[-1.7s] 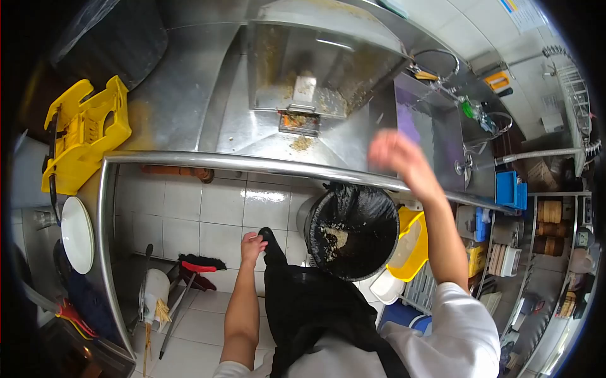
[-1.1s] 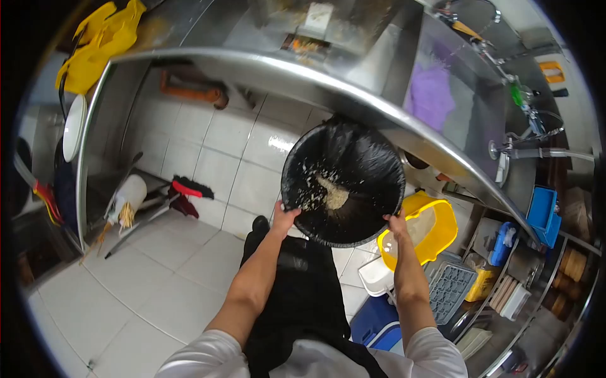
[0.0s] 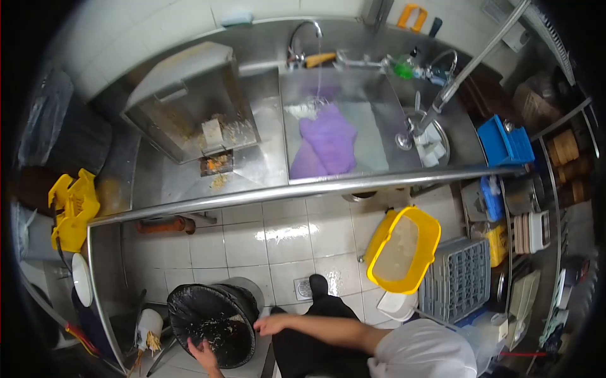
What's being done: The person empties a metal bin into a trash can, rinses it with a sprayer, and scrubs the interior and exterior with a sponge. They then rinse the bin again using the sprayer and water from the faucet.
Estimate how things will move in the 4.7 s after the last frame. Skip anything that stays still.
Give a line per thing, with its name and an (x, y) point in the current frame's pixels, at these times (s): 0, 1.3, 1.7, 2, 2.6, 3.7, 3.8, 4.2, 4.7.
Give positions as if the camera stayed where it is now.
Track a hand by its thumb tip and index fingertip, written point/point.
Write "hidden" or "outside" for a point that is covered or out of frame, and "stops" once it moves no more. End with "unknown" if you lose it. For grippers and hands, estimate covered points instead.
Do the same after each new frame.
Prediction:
gray trash can with black liner: (216, 323) (308, 32) stops
angular stainless steel bin: (194, 104) (188, 96) (190, 90) (189, 96) (178, 110) (187, 103) (189, 102) (184, 102) (184, 102)
left hand: (205, 339)/(191, 335) (195, 74)/(191, 76) (192, 69)/(193, 72) (182, 69)/(184, 94) (150, 103)/(153, 108) (168, 76)/(164, 78) (166, 73)/(163, 75) (201, 57)/(200, 61) (230, 67)/(231, 71)
right hand: (261, 333)/(254, 328) (360, 114)/(354, 118) (294, 32)/(281, 40) (336, 98)/(328, 104) (370, 107)/(369, 112) (267, 41)/(255, 55) (282, 45)/(270, 56) (296, 52)/(282, 61) (330, 92)/(319, 98)

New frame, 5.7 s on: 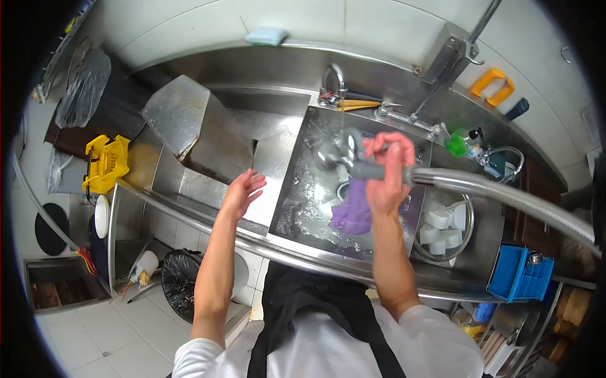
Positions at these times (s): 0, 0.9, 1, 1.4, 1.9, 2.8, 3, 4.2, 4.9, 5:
sprayer with gray handle and metal hose: (358, 163) (166, 120) (183, 127) (247, 129) (317, 137) (357, 179) (340, 185) (282, 279) hidden hidden
left hand: (250, 169)/(256, 169) (223, 151)/(234, 149) (222, 150)/(233, 148) (232, 147)/(245, 148) (253, 146)/(261, 147) (330, 162)/(346, 166) (307, 181)/(316, 180) (243, 298)/(245, 297) (268, 279)/(268, 271) (269, 275)/(268, 267)
right hand: (393, 147)/(387, 138) (273, 30)/(254, 47) (282, 34)/(256, 50) (349, 72)/(316, 80) (327, 83)/(323, 78) (397, 141)/(386, 142) (384, 138)/(376, 145) (284, 278)/(293, 275) (317, 192)/(320, 185) (315, 178)/(318, 172)

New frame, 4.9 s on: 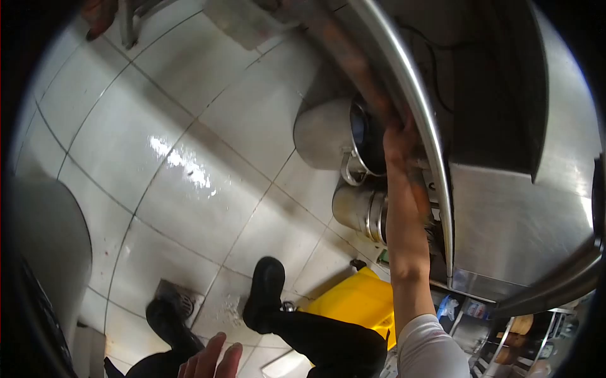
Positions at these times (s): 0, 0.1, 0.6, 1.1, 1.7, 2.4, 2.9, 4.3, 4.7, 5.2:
left hand: outside/(234, 347) (254, 369)/(239, 330) (229, 345)/(210, 305) (257, 337)/(243, 307) unknown
right hand: (394, 112)/(409, 106) (398, 88)/(408, 84) (375, 21)/(373, 17) (344, 144)/(350, 127) (582, 289)/(575, 267) unknown

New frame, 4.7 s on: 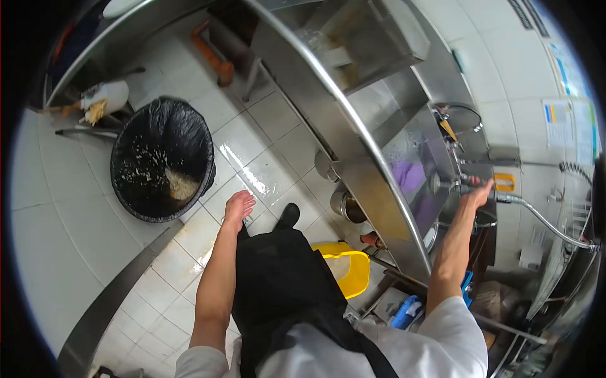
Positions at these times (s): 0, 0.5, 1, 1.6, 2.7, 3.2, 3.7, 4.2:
left hand: (247, 190)/(249, 189) (273, 196)/(272, 192) (274, 188)/(274, 179) (273, 181)/(275, 173) (274, 178)/(278, 168) (274, 178)/(276, 169) stops
right hand: (493, 178)/(483, 176) (343, 204)/(348, 195) (326, 151)/(329, 145) (355, 118)/(352, 118) (359, 113)/(357, 117) (360, 113)/(358, 115) (361, 111)/(359, 114) (349, 125)/(352, 123)

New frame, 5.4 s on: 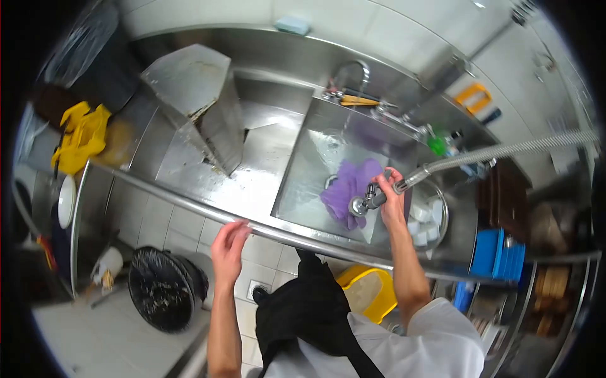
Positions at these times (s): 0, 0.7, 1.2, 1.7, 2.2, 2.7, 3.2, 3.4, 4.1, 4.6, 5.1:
sprayer with gray handle and metal hose: (373, 199) (393, 119) (356, 95) (365, 64) (354, 53) (349, 62) (371, 52) (366, 45) (403, 58) (398, 50) (343, 28)
left hand: (242, 229)/(242, 220) (255, 134)/(263, 136) (258, 136)/(266, 139) (263, 129)/(269, 131) (246, 134)/(253, 137) (244, 110)/(256, 112) (236, 180)/(233, 176) (228, 228)/(225, 221) (257, 324)/(259, 325) (221, 270)/(220, 268) (242, 313)/(244, 312)
right hand: (383, 176)/(388, 164) (491, 130)/(465, 100) (439, 70)/(413, 70) (455, 53)/(427, 25) (461, 40)/(431, 18) (444, 40)/(418, 28) (473, 51)/(438, 42) (467, 42)/(432, 36) (501, 58)/(466, 52) (506, 58)/(471, 56) (459, 21)/(421, 25)

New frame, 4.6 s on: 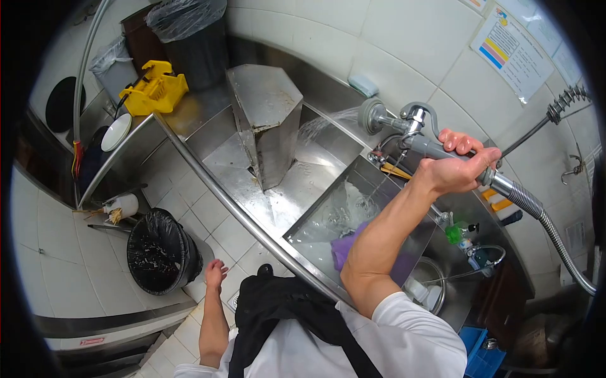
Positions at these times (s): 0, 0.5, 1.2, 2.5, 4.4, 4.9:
sprayer with gray handle and metal hose: (412, 134) (380, 107) (376, 222) hidden hidden hidden
left hand: (220, 261)/(220, 259) (218, 305)/(219, 306) (202, 283)/(202, 282) (223, 266)/(224, 262) unknown
right hand: (503, 152)/(472, 149) (469, 116)/(439, 116) (419, 198)/(422, 192) (287, 236)/(286, 230) unknown

